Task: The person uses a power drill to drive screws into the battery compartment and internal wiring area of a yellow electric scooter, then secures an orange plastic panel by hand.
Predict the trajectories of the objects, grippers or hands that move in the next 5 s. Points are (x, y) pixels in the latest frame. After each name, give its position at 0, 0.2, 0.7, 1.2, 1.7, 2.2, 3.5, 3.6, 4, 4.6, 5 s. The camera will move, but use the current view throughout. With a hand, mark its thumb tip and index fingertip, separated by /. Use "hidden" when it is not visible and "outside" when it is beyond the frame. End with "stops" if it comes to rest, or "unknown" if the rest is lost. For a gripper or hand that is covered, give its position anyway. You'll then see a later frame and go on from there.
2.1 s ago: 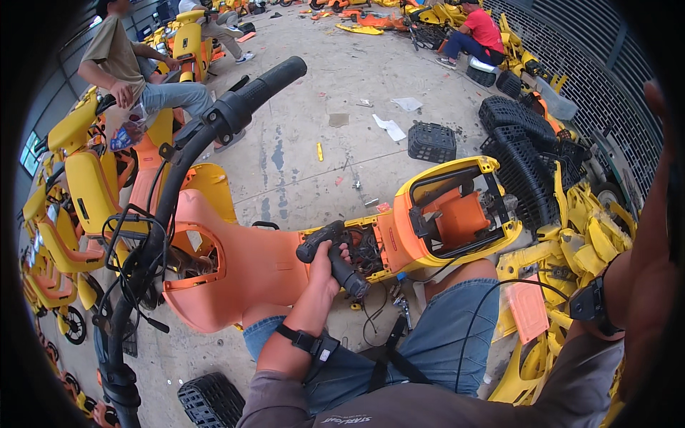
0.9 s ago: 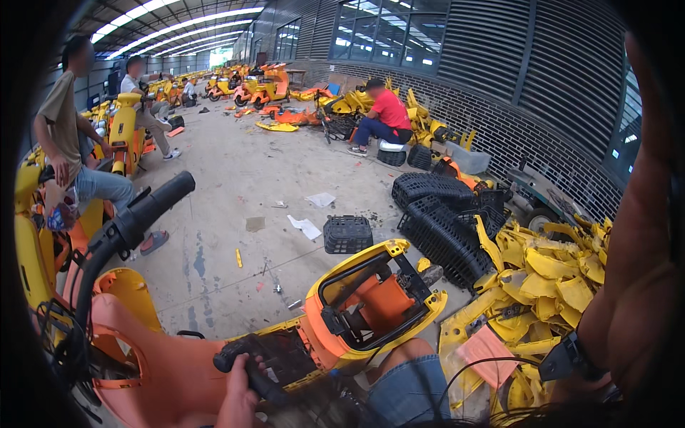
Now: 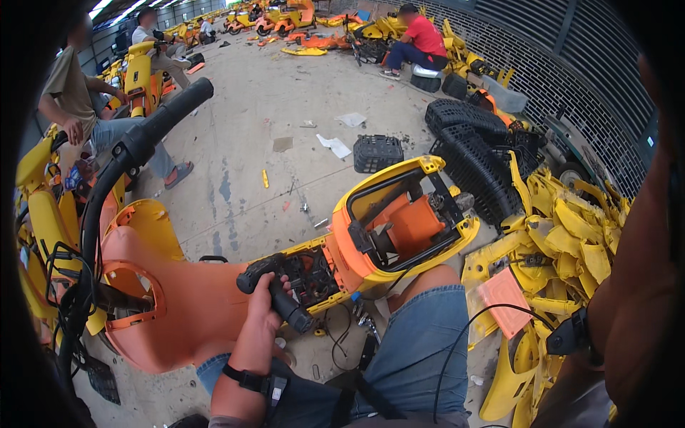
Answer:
black cordless power drill: (273, 285) (267, 289) (267, 293) (276, 303) (276, 301) (265, 305) (269, 301) stops
left hand: (265, 273)/(278, 276) (270, 276)/(281, 279) (267, 285)/(273, 286) (279, 295)/(281, 296) (283, 298)/(283, 297) (271, 299)/(273, 299) (280, 297)/(279, 295) (278, 296)/(279, 295) (275, 288)/(280, 287) (269, 291)/(272, 289) (273, 293)/(276, 291)
right hand: (524, 238)/(573, 61) (474, 217)/(472, 75) (327, 332)/(319, 317) (324, 316)/(320, 303) (323, 329)/(320, 320) (322, 320)/(323, 311) (304, 249)/(292, 230) (344, 179)/(331, 164) (547, 156)/(542, 151) (390, 268)/(396, 265) (390, 265)/(402, 267)

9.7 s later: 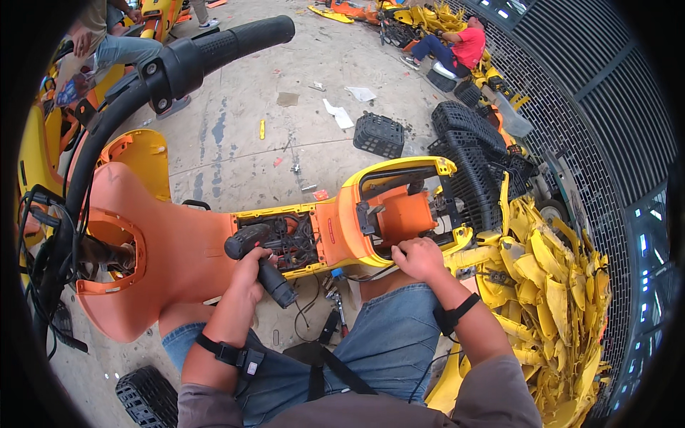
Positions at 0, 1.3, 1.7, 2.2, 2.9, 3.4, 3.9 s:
black cordless power drill: (258, 254) (260, 260) (262, 265) (287, 280) (303, 281) (301, 278) (297, 278)
left hand: (268, 251)/(267, 249) (270, 255)/(271, 255) (274, 260)/(275, 260) (297, 282)/(299, 285) (310, 282)/(312, 282) (308, 280)/(309, 278) (305, 282)/(305, 278)
right hand: (395, 250)/(404, 255) (438, 186)/(444, 185) stops

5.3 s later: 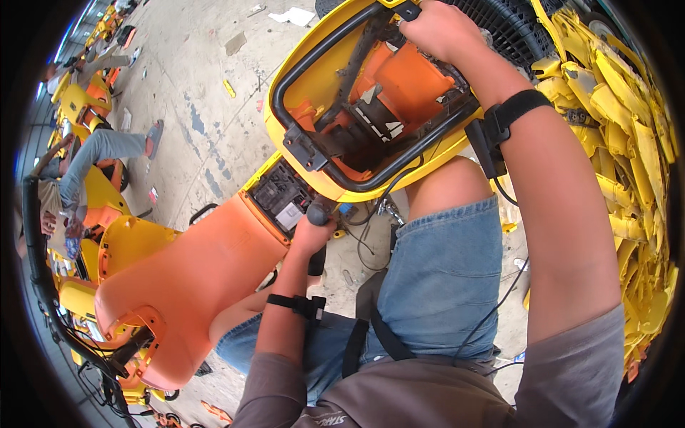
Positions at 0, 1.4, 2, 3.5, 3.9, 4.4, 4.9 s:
left hand: (332, 222)/(329, 215) (330, 217)/(326, 213) (327, 211)/(324, 209) (333, 213)/(332, 214) (329, 210)/(330, 212) (328, 207)/(327, 209) (323, 203)/(324, 204)

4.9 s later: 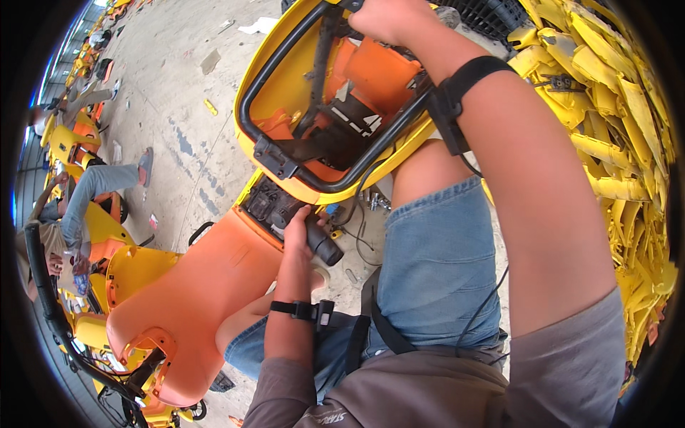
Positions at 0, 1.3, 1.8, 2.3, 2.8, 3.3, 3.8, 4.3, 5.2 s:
black cordless power drill: (305, 220) (298, 232) (321, 239) (315, 235) (318, 230) (317, 231) (312, 227) (309, 222) (310, 218)
left hand: (310, 208)/(312, 209) (309, 245)/(298, 234) (316, 254)/(312, 235) (313, 242)/(310, 219) (319, 238)/(314, 213) (322, 239)/(314, 214) (327, 235)/(320, 223) (325, 233)/(319, 226) (327, 216)/(324, 212)
right hand: (363, 16)/(372, 17) (288, 232)/(311, 234) (314, 220)/(319, 227) (308, 208)/(310, 211) (312, 203)/(313, 206) (308, 204)/(312, 209) (305, 194)/(313, 192) (309, 191)/(313, 192) (314, 188)/(316, 184)

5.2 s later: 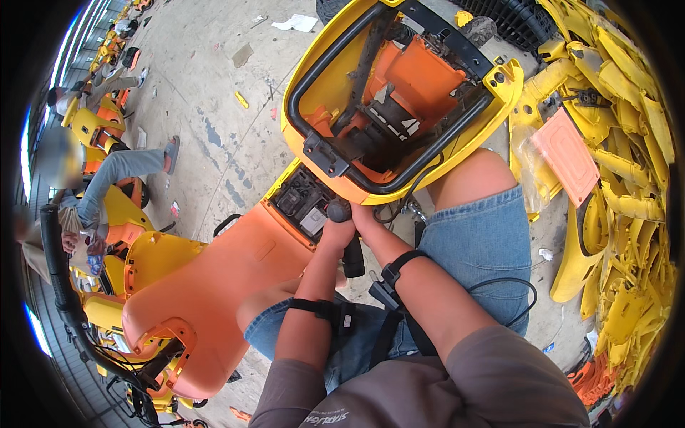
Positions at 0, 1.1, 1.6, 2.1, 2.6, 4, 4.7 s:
black cordless power drill: (341, 217) (357, 228) (362, 231) (361, 218) (361, 216) (359, 197) (357, 245)
left hand: (359, 216)/(356, 212) (367, 211)/(367, 204) (374, 210)/(378, 207) (379, 211)/(379, 207) (379, 210)/(379, 205) (368, 205)/(365, 201) (364, 211)/(362, 204)
right hand: (348, 187)/(349, 184) (329, 207)/(349, 188) (336, 206)/(350, 186) (336, 206)/(355, 189) (338, 206)/(356, 188) (317, 192)/(337, 170) (324, 205)/(337, 184)

